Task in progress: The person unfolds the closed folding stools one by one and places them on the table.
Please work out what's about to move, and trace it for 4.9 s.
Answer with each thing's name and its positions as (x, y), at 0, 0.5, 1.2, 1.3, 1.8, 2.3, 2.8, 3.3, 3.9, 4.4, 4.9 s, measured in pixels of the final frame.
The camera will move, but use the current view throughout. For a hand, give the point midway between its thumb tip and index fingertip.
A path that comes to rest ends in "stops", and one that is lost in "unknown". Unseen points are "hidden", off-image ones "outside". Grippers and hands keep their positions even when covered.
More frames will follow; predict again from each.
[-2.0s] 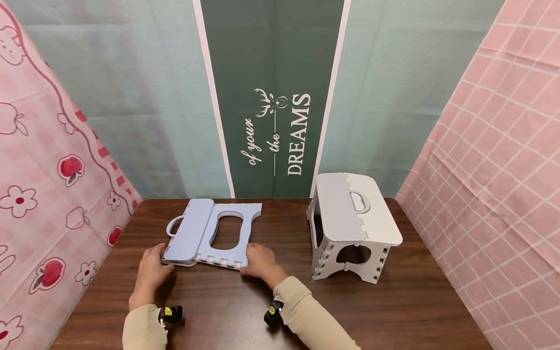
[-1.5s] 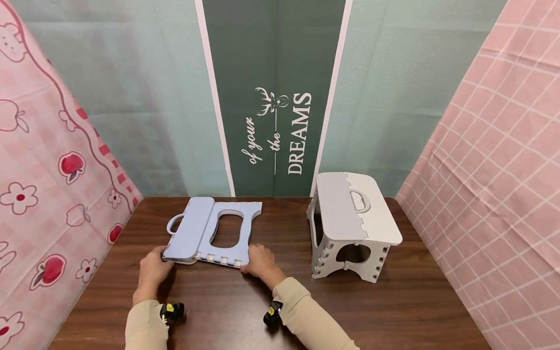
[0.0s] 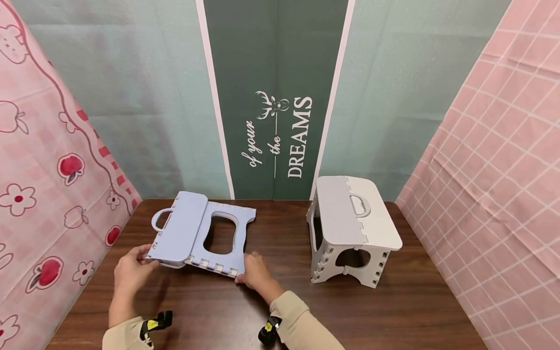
blue and white folding stool: (202, 235) (201, 232) (199, 231) (199, 230) (203, 226) (204, 225) (208, 224) (214, 222) (222, 220) (236, 220) (238, 219)
left hand: (155, 257) (156, 250) (155, 245) (156, 243) (161, 238) (169, 235) (174, 234) (186, 232) (203, 229) (228, 226) (231, 227)

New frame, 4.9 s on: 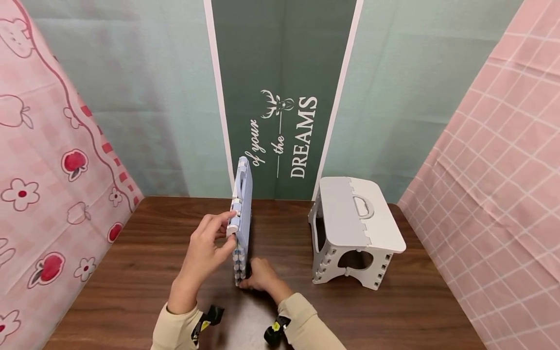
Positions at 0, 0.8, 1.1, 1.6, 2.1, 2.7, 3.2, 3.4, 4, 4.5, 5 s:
left hand: (235, 226) (235, 227) (234, 227) (234, 228) (234, 232) (230, 244) (232, 248) (234, 249) (239, 252) (241, 259) (243, 263)
right hand: (247, 283) (242, 265) stops

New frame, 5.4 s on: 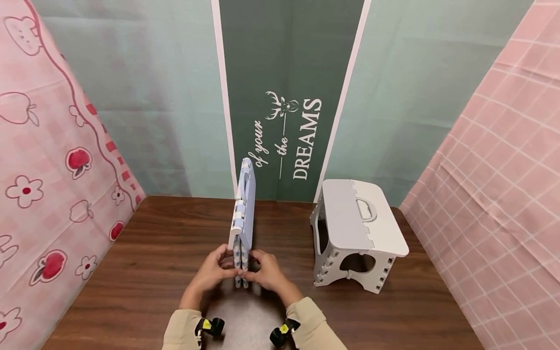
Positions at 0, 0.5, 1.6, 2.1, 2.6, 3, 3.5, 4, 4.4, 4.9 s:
left hand: (243, 265) (242, 265) (230, 268) (223, 267) (219, 265) (218, 262) (218, 261) (218, 260) (217, 258) (209, 250)
right hand: (246, 268) (252, 268) (262, 266) (264, 265) (266, 265) (267, 264) (268, 264) (267, 262) (269, 259) (273, 257)

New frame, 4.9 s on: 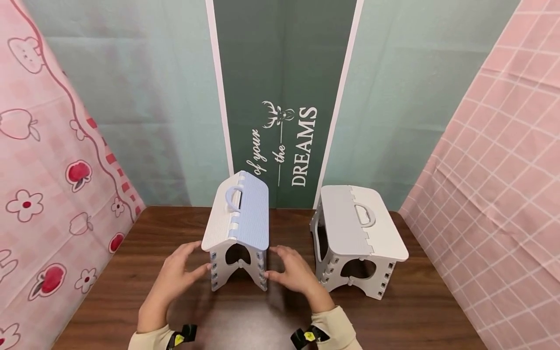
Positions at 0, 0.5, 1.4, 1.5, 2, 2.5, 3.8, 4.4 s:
left hand: (209, 258) (208, 251) (223, 234) (226, 233) (233, 232) (233, 229) (235, 229) (237, 232)
right hand: (273, 264) (278, 250) (265, 228) (261, 227) (245, 229) stops

